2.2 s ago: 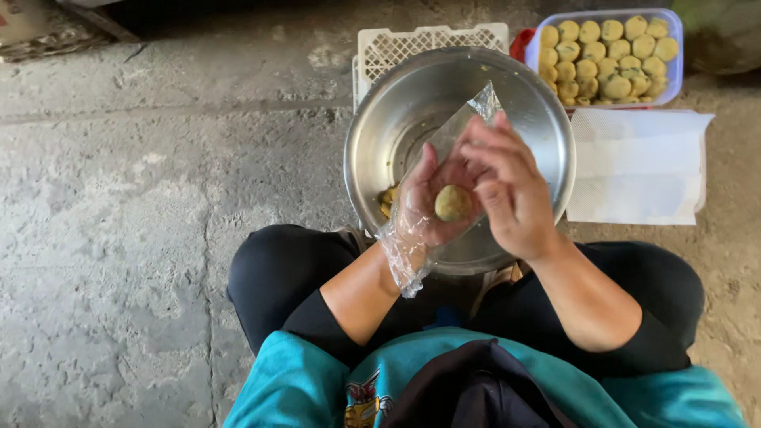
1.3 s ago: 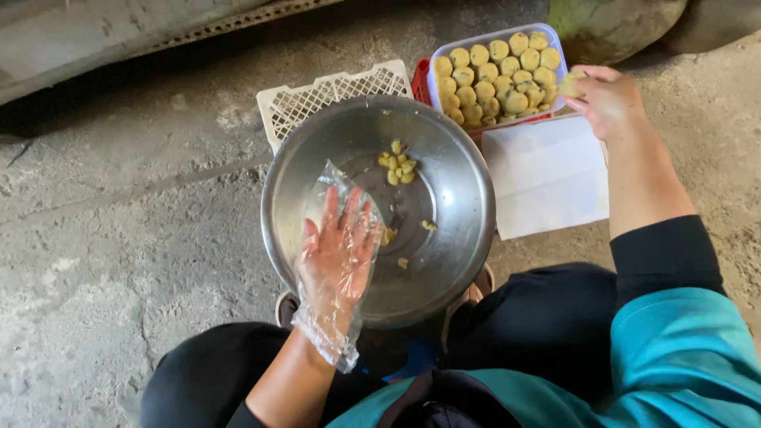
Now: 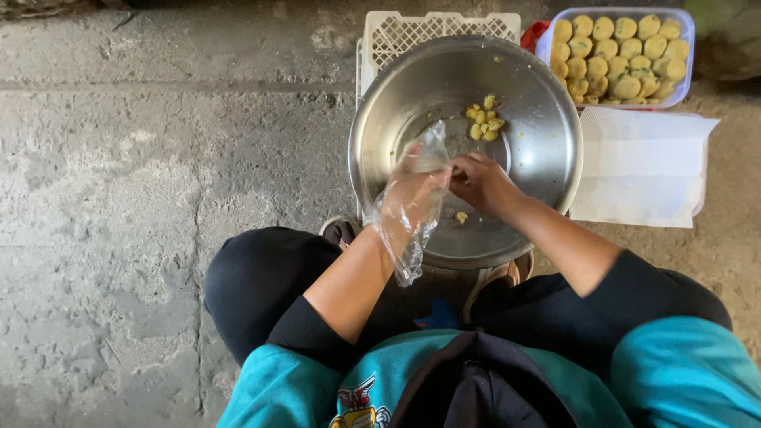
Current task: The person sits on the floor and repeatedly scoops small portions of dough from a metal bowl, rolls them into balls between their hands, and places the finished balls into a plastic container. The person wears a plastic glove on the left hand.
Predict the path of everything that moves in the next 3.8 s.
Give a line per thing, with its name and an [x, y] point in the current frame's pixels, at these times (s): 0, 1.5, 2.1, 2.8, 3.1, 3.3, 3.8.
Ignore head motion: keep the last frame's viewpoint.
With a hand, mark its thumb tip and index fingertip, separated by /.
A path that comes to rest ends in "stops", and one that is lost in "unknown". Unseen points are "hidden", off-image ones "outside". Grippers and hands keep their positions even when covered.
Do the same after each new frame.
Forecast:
yellow dough ball: hidden [549, 179] [525, 175] [490, 187] [526, 172] [527, 173] [532, 173]
left hand: [445, 171]/[436, 150] [455, 169]/[464, 151] [440, 158]/[469, 167] [468, 183]/[465, 176] [455, 185]/[458, 180] [462, 176]/[464, 161] [448, 175]/[457, 167]
right hand: [453, 188]/[451, 173] [538, 158]/[525, 157] [553, 143]/[521, 156] [473, 203]/[481, 172] [515, 173]/[509, 166] [531, 164]/[513, 173] [559, 144]/[532, 154]

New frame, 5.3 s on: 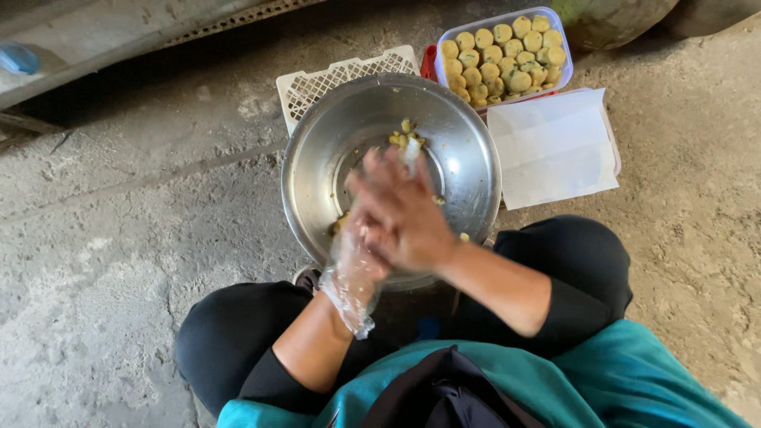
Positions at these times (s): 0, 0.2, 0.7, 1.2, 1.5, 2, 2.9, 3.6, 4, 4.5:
yellow dough ball: hidden hidden hidden [375, 225] [432, 162] [554, 80] stops
yellow dough ball: hidden hidden hidden hidden hidden hidden hidden [461, 196] [470, 178] [458, 176]
left hand: [393, 204]/[403, 168] [369, 259]/[323, 216] [336, 263]/[334, 220] [336, 180]/[370, 152] [338, 187]/[360, 169] [322, 183]/[340, 169] [324, 186]/[327, 178] [341, 184]/[354, 185] [354, 180]/[365, 185] [386, 198]/[397, 186]
right hand: [368, 240]/[348, 183] [364, 250]/[330, 206] [374, 258]/[346, 207] [378, 236]/[376, 210] [436, 172]/[427, 158] [550, 87]/[562, 73] [402, 213]/[390, 208] [460, 141]/[459, 186] [470, 140]/[453, 158] [464, 147]/[457, 161]

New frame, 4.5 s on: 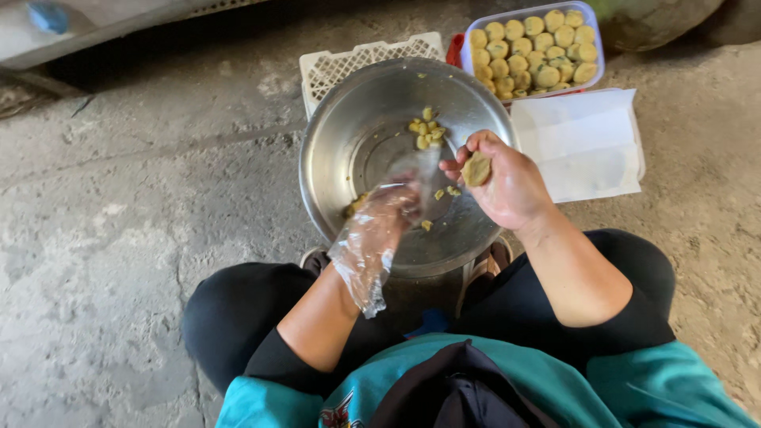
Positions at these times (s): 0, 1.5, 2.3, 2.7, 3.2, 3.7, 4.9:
yellow dough ball: [476, 169] hidden hidden hidden [415, 211] hidden [521, 63]
left hand: [401, 186]/[413, 175] [382, 170]/[409, 162] [353, 246]/[335, 186] [360, 216]/[382, 174] [372, 159]/[427, 143] [319, 179]/[350, 154] [315, 184]/[340, 169]
right hand: [484, 140]/[476, 153] [421, 190]/[419, 191] [380, 241]/[351, 175] [372, 232]/[355, 190] [430, 193]/[409, 154] [377, 246]/[367, 218] [515, 69]/[523, 51]

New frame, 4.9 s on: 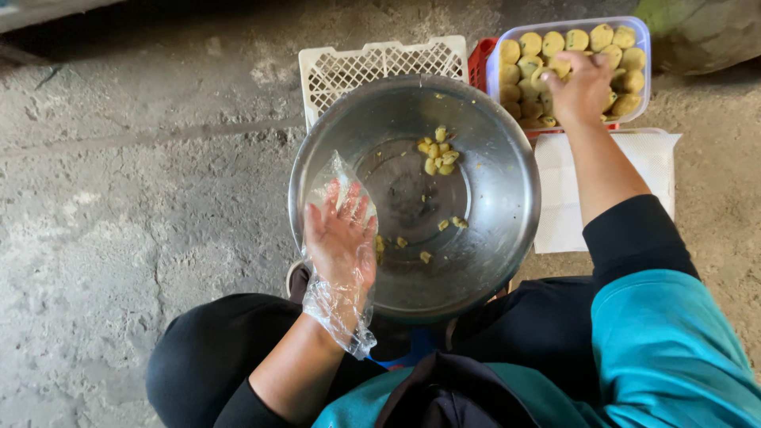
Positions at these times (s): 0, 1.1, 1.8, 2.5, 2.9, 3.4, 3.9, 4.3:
yellow dough ball: hidden hidden hidden [410, 241] [415, 240] [449, 230] [489, 220] [499, 235]
left hand: [308, 206]/[339, 183] [278, 195]/[313, 164] [289, 198]/[324, 165] [390, 208]/[427, 211] [395, 205]/[424, 213] [388, 218]/[453, 225] [347, 210]/[422, 204] [344, 208]/[409, 202]
right hand: [550, 74]/[563, 55] [391, 231]/[382, 215] [415, 238]/[410, 229] [422, 249]/[422, 234] [434, 251]/[431, 240] [433, 212]/[426, 207] [516, 169]/[482, 202] [517, 186]/[493, 223]

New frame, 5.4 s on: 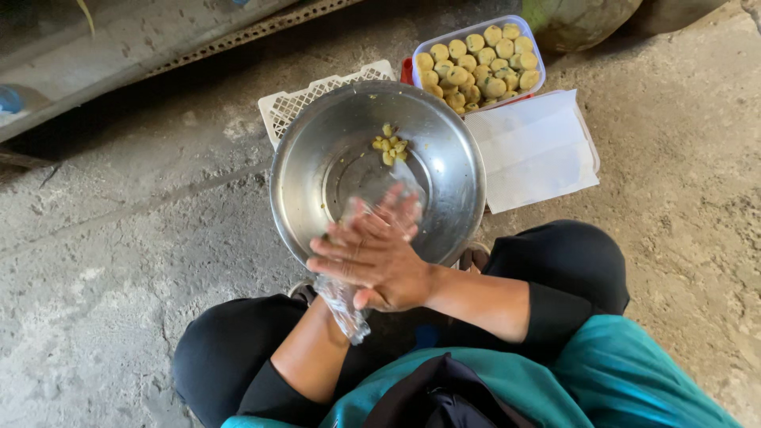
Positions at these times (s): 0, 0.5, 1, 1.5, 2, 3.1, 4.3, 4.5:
yellow dough ball: hidden hidden hidden hidden [386, 229] [378, 221] [468, 99] [468, 99]
left hand: [331, 234]/[369, 197] [335, 218]/[373, 179] [351, 194]/[381, 160] [321, 270]/[297, 226] [327, 196]/[380, 170] [341, 186]/[375, 172] [269, 195]/[294, 170] [272, 198]/[298, 172]
right hand: [358, 281]/[314, 242] [355, 250]/[330, 204] [340, 247]/[331, 211] [350, 257]/[327, 223] [380, 228]/[367, 198] [371, 235]/[356, 210] [380, 251]/[358, 215] [376, 241]/[360, 224]

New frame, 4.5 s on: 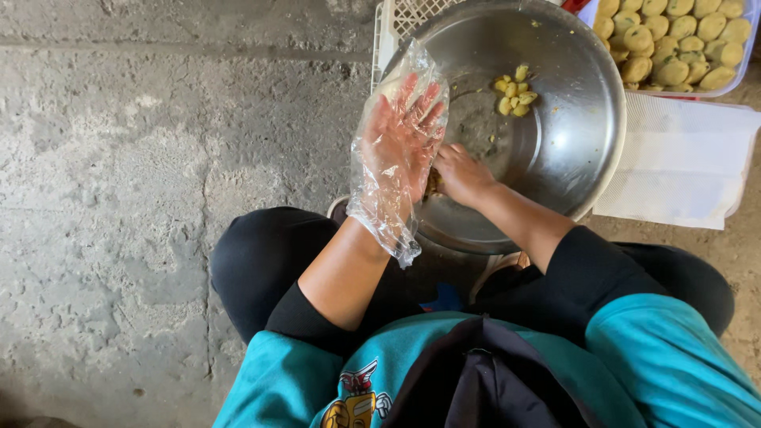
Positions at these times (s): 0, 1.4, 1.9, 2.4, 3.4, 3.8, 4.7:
left hand: [379, 96]/[413, 76] [477, 143]/[513, 146] [458, 131]/[500, 133] [447, 126]/[489, 129] [476, 181]/[543, 154] [492, 171]/[536, 141] [458, 158]/[513, 127]
right hand: [441, 184]/[432, 159] [582, 110]/[570, 99] [645, 96]/[590, 131] [642, 111]/[607, 163] [474, 225]/[464, 158] [484, 208]/[468, 145] [476, 232]/[451, 162]

